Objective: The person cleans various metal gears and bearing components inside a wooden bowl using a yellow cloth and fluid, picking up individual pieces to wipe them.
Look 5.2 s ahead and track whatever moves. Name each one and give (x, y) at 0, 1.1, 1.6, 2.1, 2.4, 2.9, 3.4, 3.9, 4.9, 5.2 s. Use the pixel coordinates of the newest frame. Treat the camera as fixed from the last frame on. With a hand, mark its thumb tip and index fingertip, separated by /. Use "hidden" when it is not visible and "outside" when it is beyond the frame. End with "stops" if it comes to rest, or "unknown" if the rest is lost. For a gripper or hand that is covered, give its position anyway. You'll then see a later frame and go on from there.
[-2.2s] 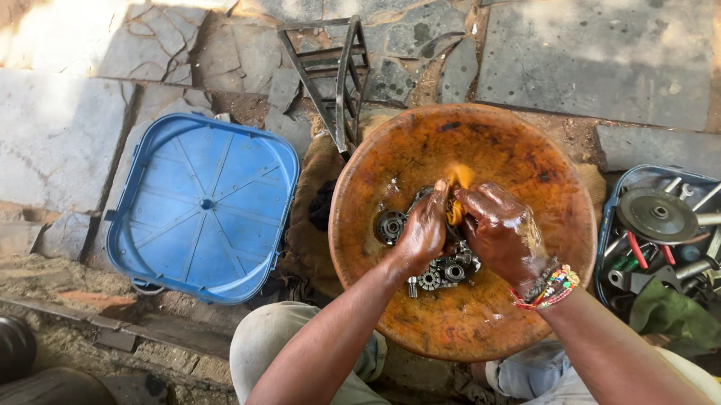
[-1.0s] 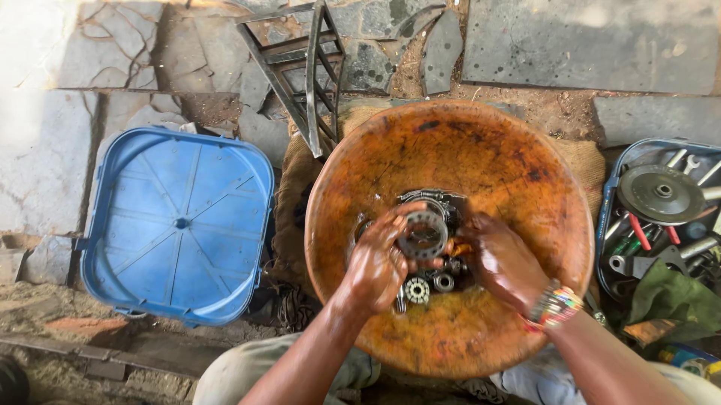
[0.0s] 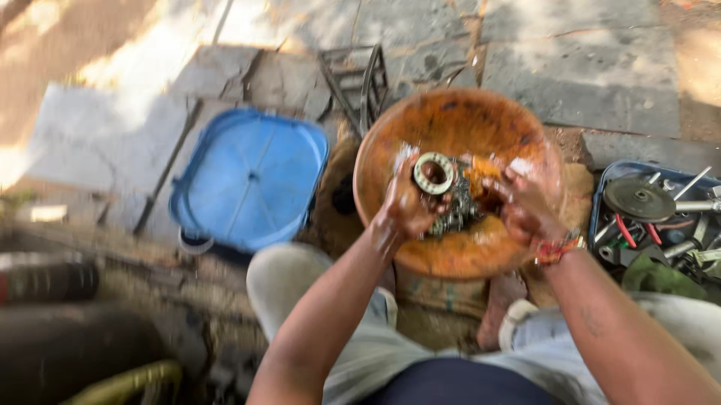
perforated metal ring: (434, 173) (440, 194) (410, 208) (408, 205) (419, 199) (435, 197) (425, 169) (432, 183) (456, 163) (446, 174)
yellow cloth: (483, 177) (449, 181) (463, 178) (445, 207) (452, 212) (469, 197) (462, 178) (455, 157) (484, 175) (464, 163)
left hand: (415, 152)/(452, 165) (436, 158)/(460, 174) (401, 179)/(428, 195) (397, 174)/(425, 193) (410, 168)/(428, 185) (424, 163)/(452, 188) (407, 145)/(438, 156) (414, 163)/(441, 173) (461, 188)/(448, 144) (460, 191)/(443, 144)
right hand: (486, 178)/(482, 166) (467, 202)/(457, 186) (468, 188)/(461, 174) (460, 216)/(446, 202) (464, 220)/(449, 205) (478, 210)/(470, 193) (463, 212)/(449, 187) (463, 177)/(456, 162) (472, 171)/(464, 167) (470, 165)/(460, 161)

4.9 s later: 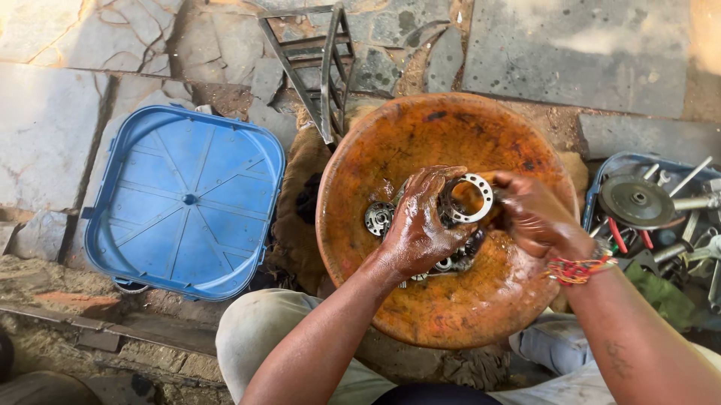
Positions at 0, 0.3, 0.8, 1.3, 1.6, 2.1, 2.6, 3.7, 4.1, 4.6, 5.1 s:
perforated metal ring: (469, 198) (455, 207) (471, 212) (457, 192) (448, 186) (459, 196) (446, 189) (437, 202) (435, 205) (431, 200) (427, 196)
yellow cloth: (496, 198) (476, 188) (482, 181) (489, 191) (494, 183) (509, 166) (484, 206) (475, 204) (454, 190) (448, 198) (466, 213)
left hand: (474, 228)/(460, 173) (471, 228)/(454, 170) (476, 241)/(469, 187) (469, 219)/(449, 165) (461, 212)/(440, 158) (472, 221)/(452, 171) (452, 214)/(439, 163) (413, 176)/(453, 190) (418, 177)/(443, 188) (419, 178)/(450, 185) (405, 168)/(444, 180)
right hand: (482, 194)/(472, 185) (482, 193)/(470, 183) (487, 176)/(478, 192) (494, 175)/(477, 176) (502, 176)/(493, 169) (485, 176)/(485, 185) (478, 211)/(469, 201) (475, 217)/(469, 198) (458, 197)/(459, 182) (444, 209)/(449, 195) (475, 218)/(469, 197)

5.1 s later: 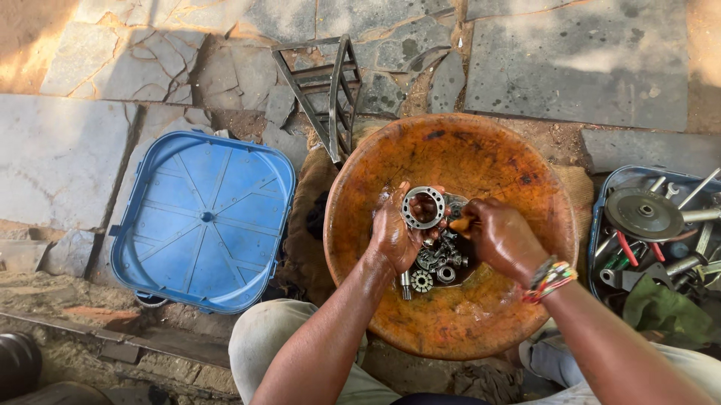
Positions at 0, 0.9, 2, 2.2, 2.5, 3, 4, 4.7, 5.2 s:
perforated metal ring: (424, 208) (427, 203) (419, 205) (429, 208) (426, 201) (423, 201) (416, 191) (417, 195) (443, 212)
yellow cloth: (462, 224) (492, 196) (465, 197) (458, 210) (459, 222) (482, 203) (468, 219) (473, 208) (443, 241)
left hand: (401, 182)/(439, 192) (402, 184)/(434, 181) (436, 196)/(424, 196) (425, 184)/(425, 196) (405, 179)/(419, 183) (403, 184)/(428, 187) (431, 197)/(417, 173) (404, 176)/(421, 180) (437, 216)/(462, 224)
right hand: (471, 229)/(465, 208) (510, 188)/(479, 177) (459, 178)/(456, 181) (461, 218)/(461, 190) (465, 237)/(459, 210) (478, 193)/(468, 185) (468, 227)/(475, 191) (466, 218)/(457, 200) (452, 249)/(438, 231)

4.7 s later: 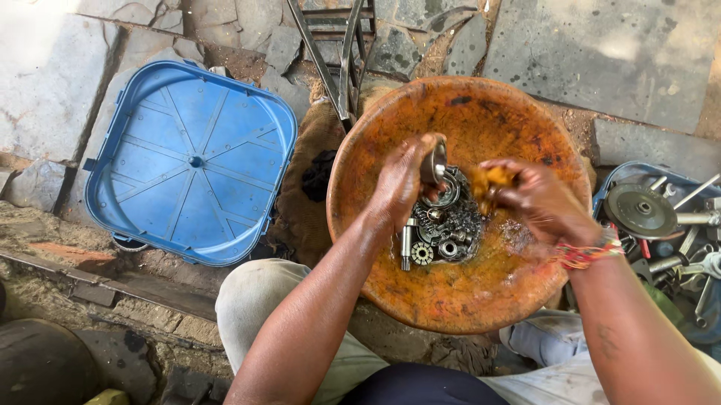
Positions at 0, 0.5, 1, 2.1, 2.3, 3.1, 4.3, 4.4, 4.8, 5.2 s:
perforated metal ring: (435, 161) (460, 183) (486, 206) (459, 180) (468, 186) hidden (444, 146) (436, 145) (461, 185) (451, 183)
yellow cloth: (491, 182) (461, 213) (483, 207) (481, 176) (463, 189) (481, 165) (475, 199) (494, 181) (511, 174) (491, 174)
left hand: (426, 137)/(440, 145) (449, 186)/(474, 198) (493, 226)/(486, 185) (463, 172)/(442, 164) (484, 203)/(463, 160) (460, 210)/(462, 140) (421, 137)/(435, 143) (428, 140)/(434, 144) (474, 205)/(459, 166) (469, 182)/(483, 181)
right hand: (483, 192)/(475, 172) (467, 223)/(456, 201) (489, 222)/(488, 227) (472, 188)/(473, 184) (473, 200)/(463, 201) (486, 191)/(484, 172) (476, 207)/(468, 190) (497, 187)/(485, 170) (502, 157)/(487, 159) (466, 171)/(456, 179)

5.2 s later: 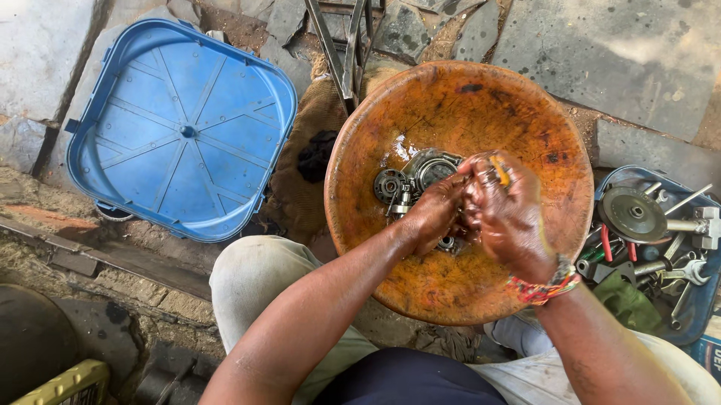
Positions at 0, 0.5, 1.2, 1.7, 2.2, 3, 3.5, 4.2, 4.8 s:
perforated metal ring: (455, 178) (442, 175) (457, 168) (463, 182) (472, 189) (466, 173) hidden hidden (480, 167)
yellow cloth: (499, 172) (511, 162) (508, 166) (496, 166) (485, 166) (471, 206) (471, 206) (471, 206) (477, 204)
left hand: (473, 179)/(486, 178) (458, 149)/(446, 150) (444, 142)/(450, 148) (454, 169)/(467, 172) (467, 175)/(470, 158) (467, 168)/(469, 145) (580, 140)/(593, 113) (619, 152)/(628, 118) (458, 141)/(470, 149)
right hand: (476, 168)/(464, 175) (497, 173)/(506, 150) (508, 177)/(504, 145) (468, 217)/(448, 211) (487, 180)/(492, 167) (491, 194)/(486, 164) (522, 200)/(519, 169) (573, 178)/(566, 162) (489, 222)/(481, 195)

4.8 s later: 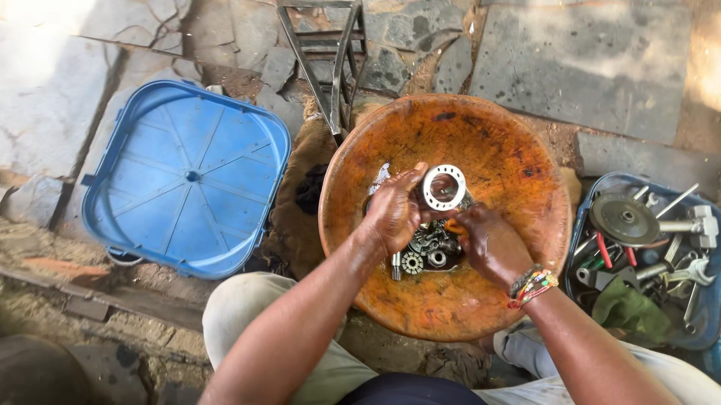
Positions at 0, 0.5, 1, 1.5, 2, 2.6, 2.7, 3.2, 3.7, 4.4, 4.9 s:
perforated metal ring: (444, 188) (441, 203) (439, 195) (436, 190) (433, 186) (428, 193) (427, 194) (446, 201) (448, 188) (423, 168) (432, 198)
yellow cloth: (455, 225) (456, 186) (420, 201) (457, 186) (461, 197) (459, 218) (470, 188) (458, 192) (466, 195) (479, 199) (438, 197)
left hand: (419, 166)/(434, 173) (426, 171)/(446, 181) (431, 178)/(451, 186) (444, 183)/(440, 183) (428, 163)/(438, 170) (416, 161)/(443, 184) (414, 163)/(438, 183) (457, 204)/(446, 189) (464, 210)/(446, 169) (408, 152)/(420, 161) (451, 220)/(446, 180)
right hand: (464, 241)/(454, 215) (456, 201)/(450, 190) (435, 229)/(419, 206) (458, 206)/(465, 193) (466, 211)/(472, 185) (460, 226)/(455, 217) (468, 212)/(463, 196) (449, 214)/(458, 210) (464, 207)/(463, 204) (485, 185)/(470, 177) (437, 177)/(430, 183)

